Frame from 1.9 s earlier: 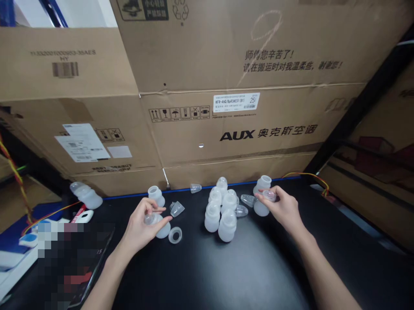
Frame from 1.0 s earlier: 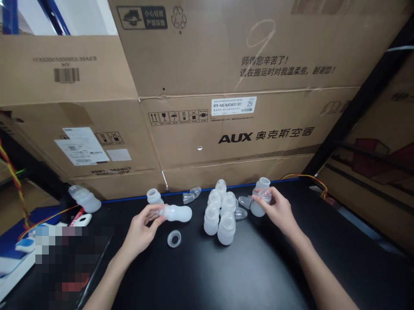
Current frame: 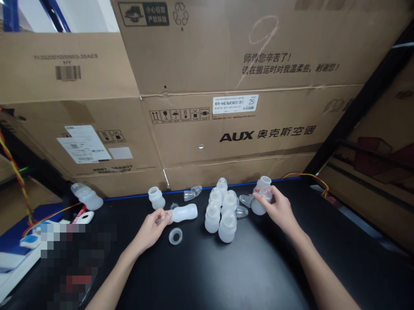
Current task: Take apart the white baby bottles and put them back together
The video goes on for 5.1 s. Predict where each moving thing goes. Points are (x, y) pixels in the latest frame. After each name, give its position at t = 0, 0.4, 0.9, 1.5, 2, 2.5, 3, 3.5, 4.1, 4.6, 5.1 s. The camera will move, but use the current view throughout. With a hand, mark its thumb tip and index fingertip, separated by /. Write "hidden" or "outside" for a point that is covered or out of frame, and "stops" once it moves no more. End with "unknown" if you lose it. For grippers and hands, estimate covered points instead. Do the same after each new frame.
white baby bottle: (185, 213) (186, 214) (185, 219) (185, 217) (186, 213) (188, 208) (188, 208) (188, 208) (189, 208) (160, 215) (123, 216)
clear bottle nipple: (166, 216) (165, 213) (155, 216) (151, 215) (146, 216) (147, 217) (155, 221) (151, 220) (157, 220) stops
clear bottle nipple: (265, 195) (265, 193) (263, 195) (262, 193) (263, 193) (262, 194) (263, 194) (263, 194) (253, 196) hidden hidden
left hand: (173, 215)/(162, 224) (173, 214)/(162, 224) (172, 215)/(162, 223) (172, 218)/(160, 223) (174, 217)/(161, 222) (171, 216)/(170, 216) (167, 217)/(167, 222) (165, 216)/(166, 216) (177, 217)/(177, 209) (157, 211)/(153, 202) (114, 206)/(113, 196)
right hand: (255, 195)/(259, 194) (255, 195)/(258, 194) (257, 194)/(258, 196) (257, 194)/(257, 195) (257, 194)/(258, 196) (256, 193)/(257, 195) (256, 193)/(261, 195) (261, 193)/(260, 190) (248, 199)/(252, 194) (261, 192)/(264, 183) (257, 191)/(258, 184)

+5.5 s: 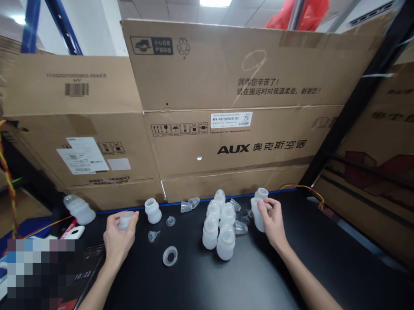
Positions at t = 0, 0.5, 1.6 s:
white baby bottle: (127, 223) (132, 227) (148, 231)
left hand: (136, 213)/(126, 215) (134, 216)/(131, 212) (156, 229)/(145, 212)

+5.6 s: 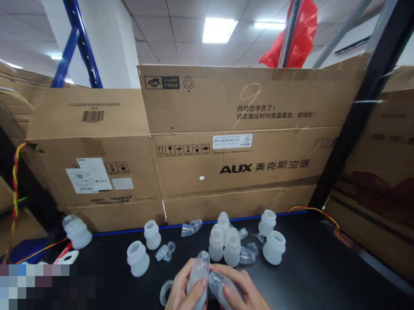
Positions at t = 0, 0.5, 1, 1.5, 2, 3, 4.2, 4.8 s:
white baby bottle: (197, 284) (195, 293) (195, 291) (197, 300) (197, 305) (196, 302) (188, 299) (190, 307)
white baby bottle: (226, 294) (236, 306) (237, 301) (240, 308) outside (242, 308) (234, 297) (246, 301)
clear bottle cap: (202, 261) (199, 256) (198, 254) (203, 258) (205, 262) (195, 253) (183, 248) (179, 241)
clear bottle cap: (215, 282) (214, 273) (216, 262) (215, 268) (216, 269) (212, 262) stops
translucent bottle screw ring: hidden (221, 282) (223, 272) (226, 280) (227, 284) (228, 275) (229, 270) (234, 278)
translucent bottle screw ring: (200, 272) (198, 267) (196, 265) (201, 271) (202, 276) (196, 268) (185, 271) (190, 279)
clear bottle nipple: hidden hidden hidden hidden (221, 275) (225, 265) (228, 263) (228, 269)
left hand: (203, 278)/(204, 265) (197, 264)/(206, 270) (193, 263)/(204, 269) (194, 267)/(209, 285) (196, 265)/(206, 290) (191, 269)/(206, 270) (185, 257)/(196, 281) (193, 258)/(200, 294)
right hand: (224, 287)/(213, 269) (226, 281)/(215, 283) (230, 255)/(213, 272) (225, 255)/(210, 287) (222, 260)/(213, 297) (226, 260)/(222, 288) (230, 266)/(222, 269) (231, 261)/(228, 289)

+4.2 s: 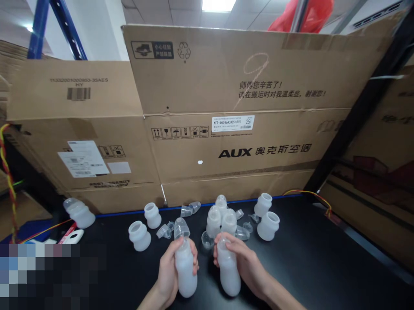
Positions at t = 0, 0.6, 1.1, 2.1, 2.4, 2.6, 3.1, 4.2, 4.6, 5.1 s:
white baby bottle: (186, 270) (188, 277) (184, 285) (204, 286) (204, 275) (202, 278) (200, 298) outside (186, 295) (188, 268)
white baby bottle: (228, 269) (239, 271) (242, 275) (250, 258) (253, 259) (248, 261) (224, 295) (226, 282) (246, 258) (251, 239)
translucent bottle screw ring: (224, 246) (228, 253) (230, 253) hidden hidden hidden hidden (224, 281) (234, 266) (245, 250)
translucent bottle screw ring: (183, 248) (188, 254) (186, 255) (204, 276) (204, 272) (202, 275) (199, 292) (198, 288) (193, 273) (187, 257)
clear bottle nipple: (223, 240) (223, 246) (229, 264) stops
clear bottle nipple: (183, 240) (190, 244) (186, 249) (207, 273) (207, 275) (207, 277) (206, 281) (205, 280) (224, 254) (241, 232)
left hand: (183, 236)/(193, 256) (190, 237)/(197, 266) (186, 250)/(198, 240) (210, 270)/(205, 264) (215, 265)/(204, 260) (214, 268)/(202, 261) (206, 289)/(208, 268) (194, 247)/(215, 238) unknown
right hand: (225, 244)/(217, 246) (226, 239)/(222, 262) (225, 230)/(218, 251) (219, 277)/(218, 281) (222, 267)/(218, 268) (219, 282)/(214, 286) (214, 264)/(216, 284) (209, 269)/(211, 285) (210, 288)/(212, 292) (237, 231)/(246, 233)

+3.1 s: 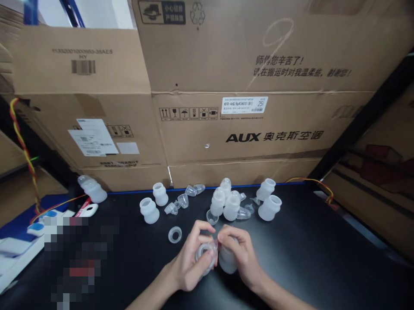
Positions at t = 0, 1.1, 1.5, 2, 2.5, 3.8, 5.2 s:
white baby bottle: (206, 258) (192, 276) (193, 256) (195, 236) (205, 235) (193, 220) (194, 220)
white baby bottle: (228, 257) (230, 247) (249, 230) (253, 216) (256, 218) (210, 271) (240, 220)
translucent bottle screw ring: hidden (229, 246) (239, 235) (249, 222) (259, 211) (205, 271) (236, 245)
translucent bottle screw ring: (206, 254) (204, 251) (199, 240) (193, 228) (202, 232) (193, 217) (195, 215)
clear bottle nipple: (213, 245) (212, 245) (229, 226) (244, 209) hidden (247, 219) hidden
left hand: (213, 252)/(213, 237) (201, 220)/(219, 214) unknown
right hand: (219, 234)/(220, 250) (216, 237)/(217, 249) (215, 252)/(216, 255) (241, 209)/(248, 212) (254, 218)/(262, 205) (209, 273)/(205, 247) (239, 219)/(242, 204)

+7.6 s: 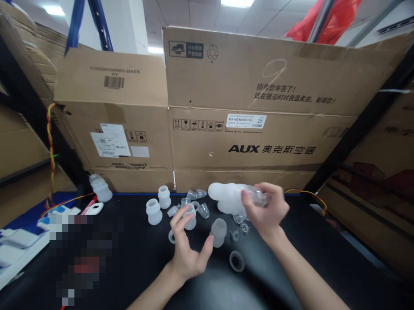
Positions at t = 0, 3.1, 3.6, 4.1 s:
white baby bottle: (223, 191) hidden (200, 277) (203, 256)
white baby bottle: (232, 204) (216, 258) (212, 272) (208, 286)
clear bottle cap: (260, 199) (258, 262) (278, 253) hidden
right hand: (244, 189)/(255, 189) (257, 251)/(268, 283) (272, 228)/(276, 254) (223, 239)/(228, 228)

